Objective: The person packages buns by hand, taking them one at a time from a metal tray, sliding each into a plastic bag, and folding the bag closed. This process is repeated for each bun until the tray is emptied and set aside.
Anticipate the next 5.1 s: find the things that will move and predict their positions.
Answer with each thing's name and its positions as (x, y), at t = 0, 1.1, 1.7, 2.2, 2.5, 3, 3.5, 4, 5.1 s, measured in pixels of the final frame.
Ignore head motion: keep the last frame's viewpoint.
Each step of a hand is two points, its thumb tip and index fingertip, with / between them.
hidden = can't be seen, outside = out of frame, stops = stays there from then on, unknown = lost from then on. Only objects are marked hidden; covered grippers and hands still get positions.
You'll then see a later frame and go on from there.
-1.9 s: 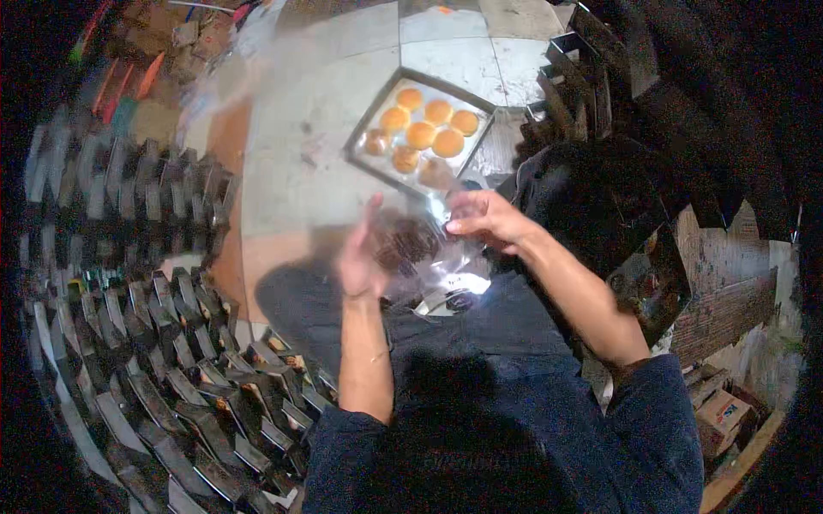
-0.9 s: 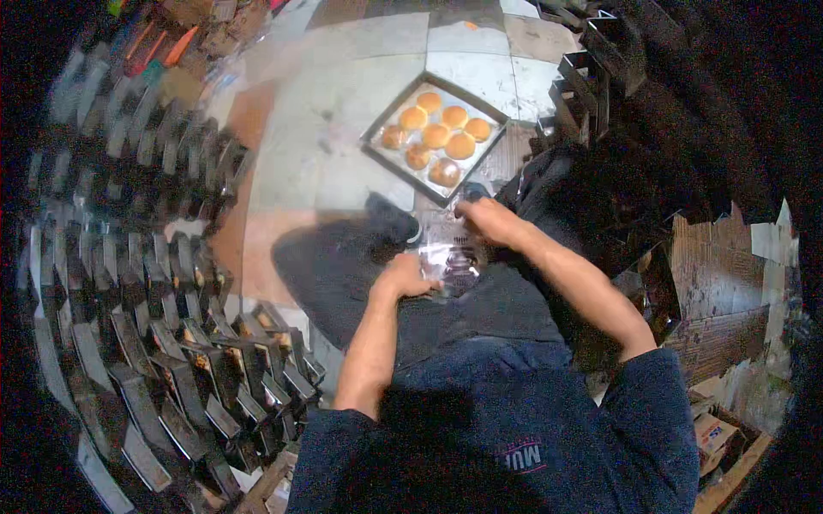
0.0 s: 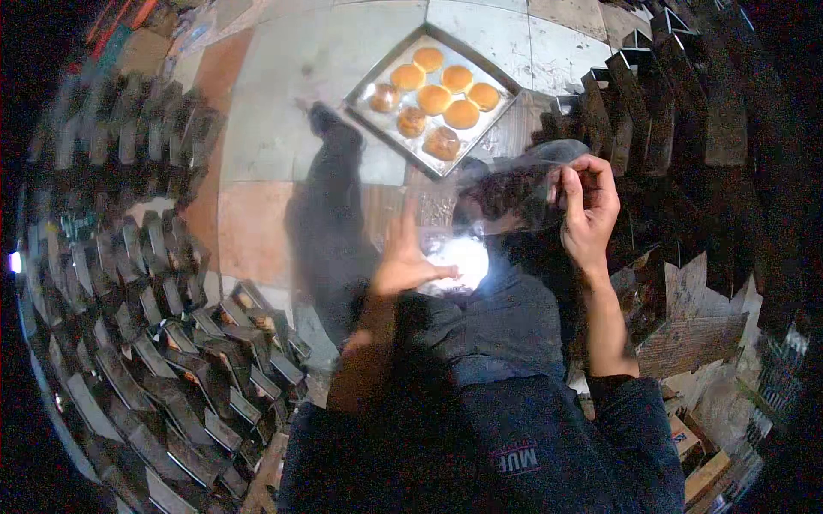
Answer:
round golden bun: (462, 114) (475, 130) (482, 135) (414, 196) (381, 212) (319, 190) (342, 196) (397, 237) (380, 254)
clear printed plastic bag: (514, 195) (358, 284) (371, 290) (387, 210) (350, 197) (320, 182) (350, 207) (401, 232) (386, 254)
left hand: (450, 257)/(416, 202) (308, 233)/(272, 210) (289, 214)/(282, 210) (294, 190)/(298, 187) (252, 229)/(281, 190) (268, 293)/(275, 208) (273, 231)/(304, 186) (348, 285)/(349, 229) (310, 294)/(313, 293)
right hand: (566, 167)/(567, 165) (480, 112)/(474, 113) (481, 117)/(478, 121) (417, 188)/(407, 148) (405, 283)/(386, 229) (368, 332)/(293, 305) (374, 353)/(362, 338) (383, 257)/(380, 242) (390, 231)/(397, 243)

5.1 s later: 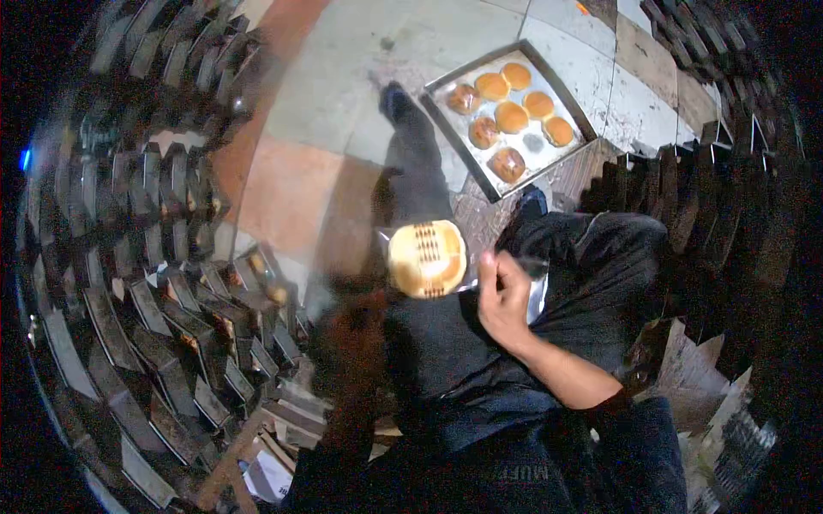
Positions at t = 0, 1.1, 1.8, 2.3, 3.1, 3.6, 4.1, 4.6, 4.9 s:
round golden bun: (427, 258) (533, 149) stops
round golden bun: (557, 131) (557, 131) (557, 131) (556, 139) (534, 254) (481, 322) (482, 214) (479, 266) (452, 301)
clear printed plastic bag: (430, 258) (533, 149) stops
clear printed plastic bag: hidden (504, 286) (407, 199) (426, 242) (452, 218) (437, 254) (471, 228) (465, 264) (450, 283)
left hand: (372, 294)/(374, 294) (398, 255)/(387, 223) (347, 181)/(353, 188) (333, 197)/(344, 203) (417, 211)/(411, 188) (402, 408)/(511, 271) (432, 237)/(494, 194) (420, 273)/(461, 234) (409, 301)/(396, 286)
right hand: (485, 253)/(486, 266) (515, 254)/(518, 260) (512, 120)/(512, 124) (559, 132)/(565, 136) (564, 314)/(559, 261) (535, 405)/(517, 406) (505, 383)/(502, 366) (528, 341)/(541, 324) (546, 301)/(549, 290)

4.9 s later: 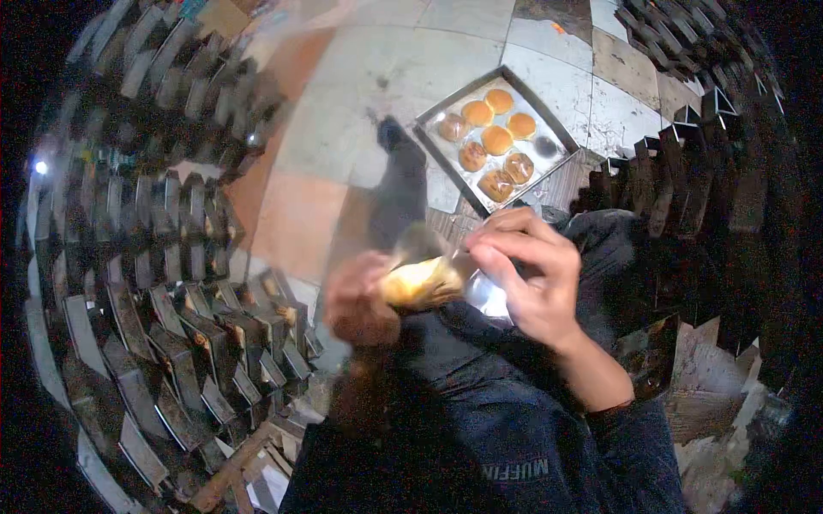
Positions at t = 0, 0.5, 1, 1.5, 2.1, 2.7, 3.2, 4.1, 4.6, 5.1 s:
round golden bun: (422, 279) (412, 246) (413, 291) (473, 194) (540, 151) stops
round golden bun: (521, 126) (521, 126) (521, 126) (521, 126) (521, 126) (521, 126) (521, 126) (547, 97) (508, 242) (501, 260)
clear printed plastic bag: (424, 270) (416, 253) (417, 294) (476, 195) (540, 151) stops
clear printed plastic bag: hidden hidden hidden hidden (498, 292) (502, 297) (413, 173) (414, 217) (420, 234) (448, 228)
left hand: (380, 271)/(371, 261) (376, 268)/(376, 257) (366, 308)/(360, 303) (353, 230)/(362, 225) (485, 279)/(479, 238) (500, 290)/(493, 269) (359, 201)/(361, 204) (354, 191)/(359, 198) (365, 208)/(368, 210) (374, 230)/(406, 192)
right hand: (478, 250)/(479, 240) (428, 227)/(430, 222) (463, 265)/(468, 275) (476, 174)/(491, 169) (514, 279)/(515, 274) (525, 282)/(520, 274) (474, 130)/(469, 133) (563, 88)/(557, 91) (535, 263)/(513, 216) (526, 322)/(524, 263)

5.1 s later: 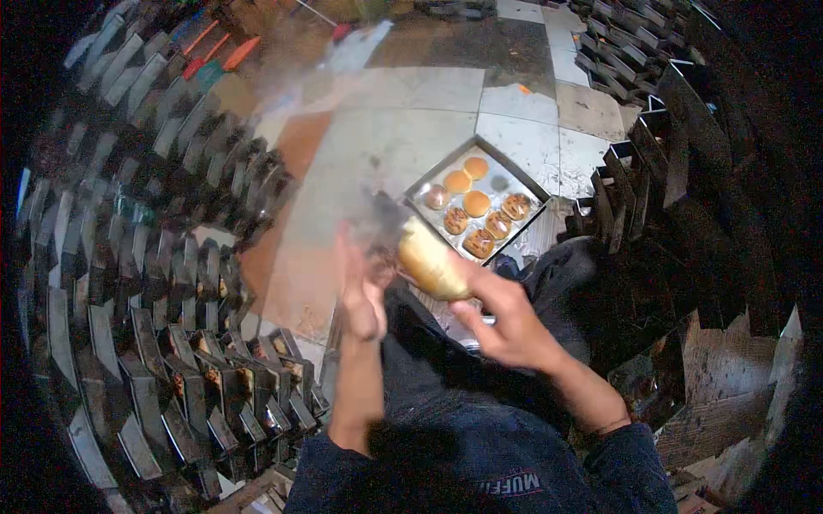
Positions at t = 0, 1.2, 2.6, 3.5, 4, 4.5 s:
round golden bun: (432, 261) (396, 247) (402, 278) (459, 240) (501, 183) (501, 183)
clear printed plastic bag: (392, 242) (403, 267) (406, 282) (461, 241) (501, 183) (501, 183)
left hand: (347, 248)/(371, 227) (339, 247)/(374, 219) (354, 270)/(352, 275) (335, 271)/(339, 280) (462, 324)/(460, 295) (471, 311)/(467, 315)
right hand: (455, 303)/(444, 257) (413, 332)/(403, 319) (389, 238)/(395, 241) (453, 205)/(460, 207) (469, 307)/(479, 320) (489, 313)/(493, 307)

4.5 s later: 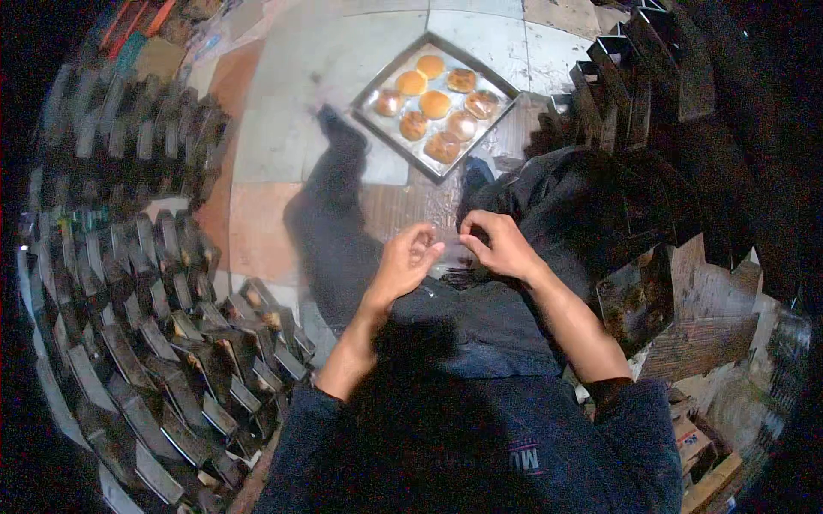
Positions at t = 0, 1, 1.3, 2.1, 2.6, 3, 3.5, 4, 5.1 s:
round golden bun: (435, 104) (435, 104) (435, 104) (435, 104) (435, 103) (435, 105) (386, 153) (329, 197) (334, 162)
clear printed plastic bag: (451, 254) (469, 236) (462, 239) (396, 186) (354, 214) (357, 205) (370, 183) (288, 158) (342, 179)
left hand: (440, 236)/(437, 239) (442, 239)/(453, 245) (447, 257)/(446, 257) (323, 173)/(326, 172) (293, 195)/(293, 196) (300, 210)/(303, 206) (306, 170)/(311, 171) (238, 208)/(297, 144) (260, 178)/(304, 130)
right hand: (463, 237)/(466, 229) (478, 272)/(465, 260) (477, 298)/(458, 284) (426, 131)/(427, 130) (442, 101)/(443, 110) (430, 104)/(437, 102) (406, 150)/(398, 129) (383, 250)/(327, 206) (372, 278)/(363, 264)

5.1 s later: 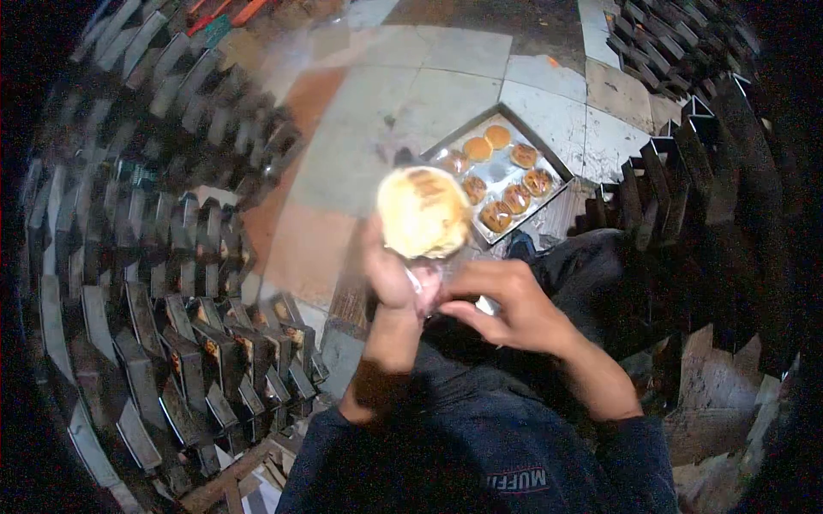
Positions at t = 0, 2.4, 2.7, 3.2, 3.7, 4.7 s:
round golden bun: (423, 212) (458, 208) (500, 170) stops
clear printed plastic bag: (424, 229) (460, 208) (500, 170) stops
clear printed plastic bag: hidden hidden hidden (505, 314) (492, 312) (449, 242)
left hand: (368, 209)/(412, 179) (420, 238)/(410, 228) (500, 304)/(493, 289) (503, 279)/(501, 279) (490, 282)/(496, 297) (405, 229)/(406, 228)
right hand: (450, 317)/(445, 304) (462, 175)/(472, 178) (513, 214)/(524, 221) (518, 294)/(521, 287) (512, 317)/(509, 305) (499, 217)/(502, 212)

